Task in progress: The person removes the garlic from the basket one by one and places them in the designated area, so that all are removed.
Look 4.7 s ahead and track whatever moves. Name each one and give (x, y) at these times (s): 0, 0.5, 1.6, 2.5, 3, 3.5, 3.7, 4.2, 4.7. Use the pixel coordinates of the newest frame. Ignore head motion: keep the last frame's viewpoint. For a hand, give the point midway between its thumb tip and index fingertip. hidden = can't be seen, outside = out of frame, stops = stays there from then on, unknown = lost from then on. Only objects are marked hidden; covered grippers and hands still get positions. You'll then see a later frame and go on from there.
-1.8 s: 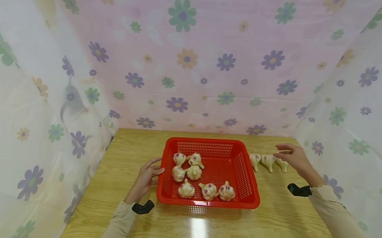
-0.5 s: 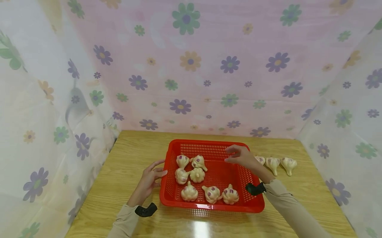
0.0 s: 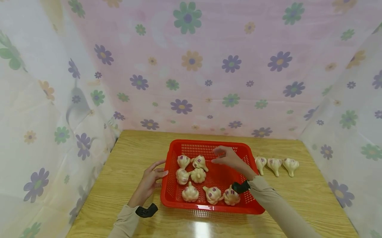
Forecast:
white garlic bulb with purple marks: (199, 162) (199, 162) (200, 163) (213, 159) (223, 157) (236, 153) (242, 152) (253, 151) (263, 152)
right hand: (216, 157) (206, 158) (201, 163) (214, 157) (226, 154) (241, 152) (247, 151) (259, 148) (269, 149)

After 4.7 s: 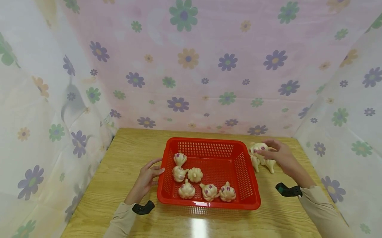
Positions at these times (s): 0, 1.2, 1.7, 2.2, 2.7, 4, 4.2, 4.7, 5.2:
white garlic bulb with purple marks: (258, 149) (282, 153) (290, 155) (300, 156) (303, 156) (302, 162) stops
right hand: (264, 147) (288, 150) (296, 152) (304, 153) (307, 155) (309, 159) (310, 160) (319, 161) (302, 153)

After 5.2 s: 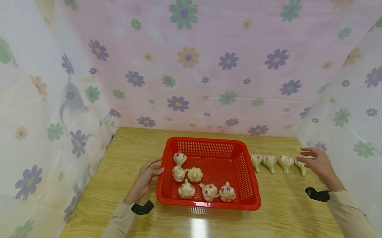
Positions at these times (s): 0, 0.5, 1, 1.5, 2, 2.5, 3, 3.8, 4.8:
white garlic bulb with purple marks: (227, 193) (227, 193) (227, 193) (227, 193) (227, 193) (225, 196) (227, 197) (222, 194) (226, 183)
right hand: (303, 154) (273, 155) (251, 164) (236, 177) (229, 190) (226, 198) (230, 198) (225, 195) (228, 184)

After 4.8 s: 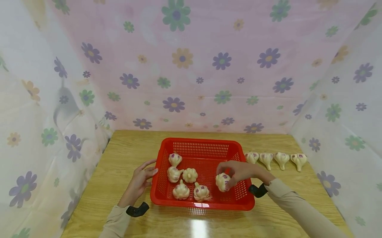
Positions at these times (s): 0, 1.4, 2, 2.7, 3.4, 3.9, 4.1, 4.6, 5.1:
white garlic bulb with purple marks: (223, 182) (253, 162) (258, 162) (260, 168) (259, 175) (257, 177) stops
right hand: (226, 183) (258, 160) (264, 161) (266, 164) (266, 169) (264, 172) stops

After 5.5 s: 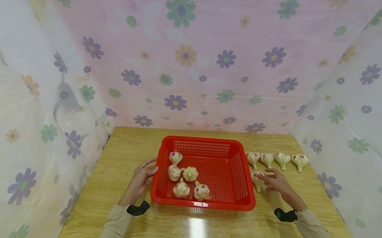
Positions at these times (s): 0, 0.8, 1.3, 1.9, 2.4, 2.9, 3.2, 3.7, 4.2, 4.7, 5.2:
white garlic bulb with purple marks: (202, 192) (202, 192) (202, 192) (202, 192) (202, 192) (203, 193) (204, 193) (204, 193) (203, 193) (206, 185) (213, 175)
right hand: (267, 173) (258, 166) (240, 170) (221, 180) (212, 186) (204, 194) (202, 197) (208, 193) (206, 195) (206, 187) (216, 176)

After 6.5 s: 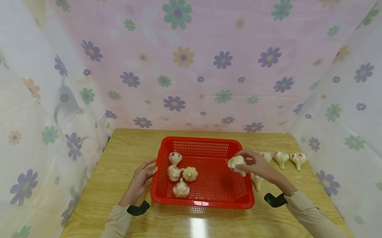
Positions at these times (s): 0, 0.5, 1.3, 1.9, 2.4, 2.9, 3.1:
white garlic bulb with purple marks: (237, 164) (247, 163) (264, 165) (270, 169) (274, 176) (275, 179) (275, 179)
right hand: (241, 162) (251, 161) (269, 162) (277, 164) (281, 170) (283, 175) (283, 175)

